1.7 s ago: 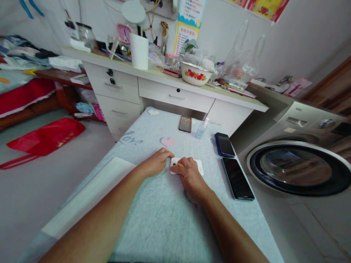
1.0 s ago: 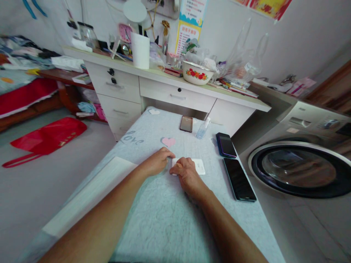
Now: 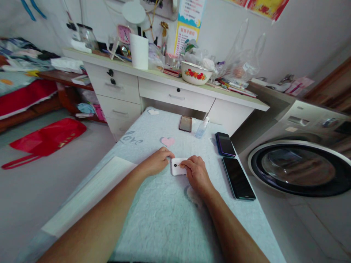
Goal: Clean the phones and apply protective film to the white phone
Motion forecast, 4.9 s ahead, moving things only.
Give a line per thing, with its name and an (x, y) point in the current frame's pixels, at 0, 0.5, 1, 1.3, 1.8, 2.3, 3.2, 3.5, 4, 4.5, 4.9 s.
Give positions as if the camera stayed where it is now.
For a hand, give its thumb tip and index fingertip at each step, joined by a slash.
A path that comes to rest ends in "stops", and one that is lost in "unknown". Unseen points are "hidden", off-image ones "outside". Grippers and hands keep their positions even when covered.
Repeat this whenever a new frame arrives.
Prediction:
white phone: (186, 166) (187, 166) (187, 166) (188, 165) (187, 166) (188, 166) (188, 165) (189, 164) (193, 164) (193, 160) (192, 160)
small orange cleaning cloth: (182, 166) hidden hidden hidden hidden hidden hidden (207, 177) (208, 175) (208, 171) hidden
left hand: (166, 161)/(175, 160) (171, 166)/(175, 160) (172, 177)/(175, 160) (172, 177)/(175, 160) (173, 177)/(176, 160) (174, 177)/(175, 161) (175, 174)/(176, 161) (177, 171)/(177, 162) (181, 166)/(176, 165) (182, 160)/(183, 162) (182, 159)/(183, 160)
right hand: (186, 166)/(180, 165) (181, 170)/(176, 169) (194, 170)/(189, 170) (182, 176)/(175, 174) (193, 177)/(184, 175) (206, 168)/(201, 168) (206, 166)/(200, 164) (209, 164)/(204, 162) (212, 162)/(207, 159) (212, 161)/(207, 156) (204, 161)/(197, 156)

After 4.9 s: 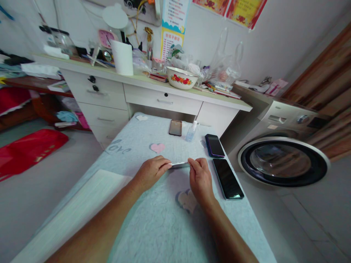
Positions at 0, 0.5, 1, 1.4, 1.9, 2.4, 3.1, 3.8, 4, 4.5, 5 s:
left hand: (171, 165)/(172, 166) (168, 167)/(171, 165) (167, 167)/(169, 167) (167, 167)/(169, 167) (165, 168)/(170, 167) (167, 167)/(169, 167) (167, 168)/(169, 168) (166, 168)/(169, 168) (167, 167)/(169, 168) (165, 166)/(167, 166) (164, 165)/(165, 165)
right hand: (193, 165)/(187, 161) (179, 167)/(171, 167) (177, 169)/(168, 165) (183, 168)/(174, 164) (170, 170)/(163, 168) (187, 168)/(179, 163) (183, 170)/(173, 166) (174, 171)/(166, 165) (179, 170)/(170, 165) (195, 165)/(187, 158) (197, 163)/(191, 158)

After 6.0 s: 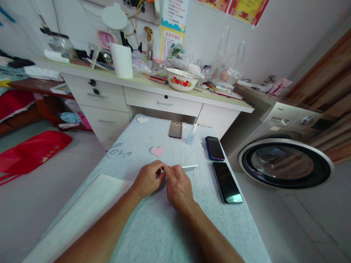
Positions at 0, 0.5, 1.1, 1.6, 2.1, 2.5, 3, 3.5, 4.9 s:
white phone: (182, 169) (179, 167) (180, 168) (179, 169) (179, 168) (179, 169) (178, 168) (182, 167) (174, 170)
right hand: (169, 176)/(162, 171) (181, 174)/(173, 169) (177, 175)/(168, 172) (193, 167)/(187, 161) (197, 163)/(193, 160) (197, 163)/(194, 160) (196, 164)/(192, 162) (202, 164)/(197, 158) (188, 175)/(182, 163)

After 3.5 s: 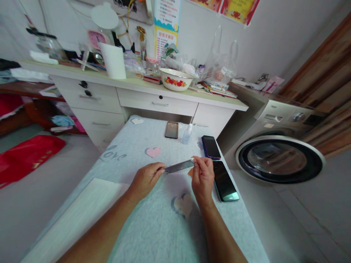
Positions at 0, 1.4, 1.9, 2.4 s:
white phone: (178, 167) (169, 171) stops
right hand: (197, 164)/(192, 158) (183, 175)/(176, 163) (176, 179)/(170, 166) (185, 174)/(178, 163)

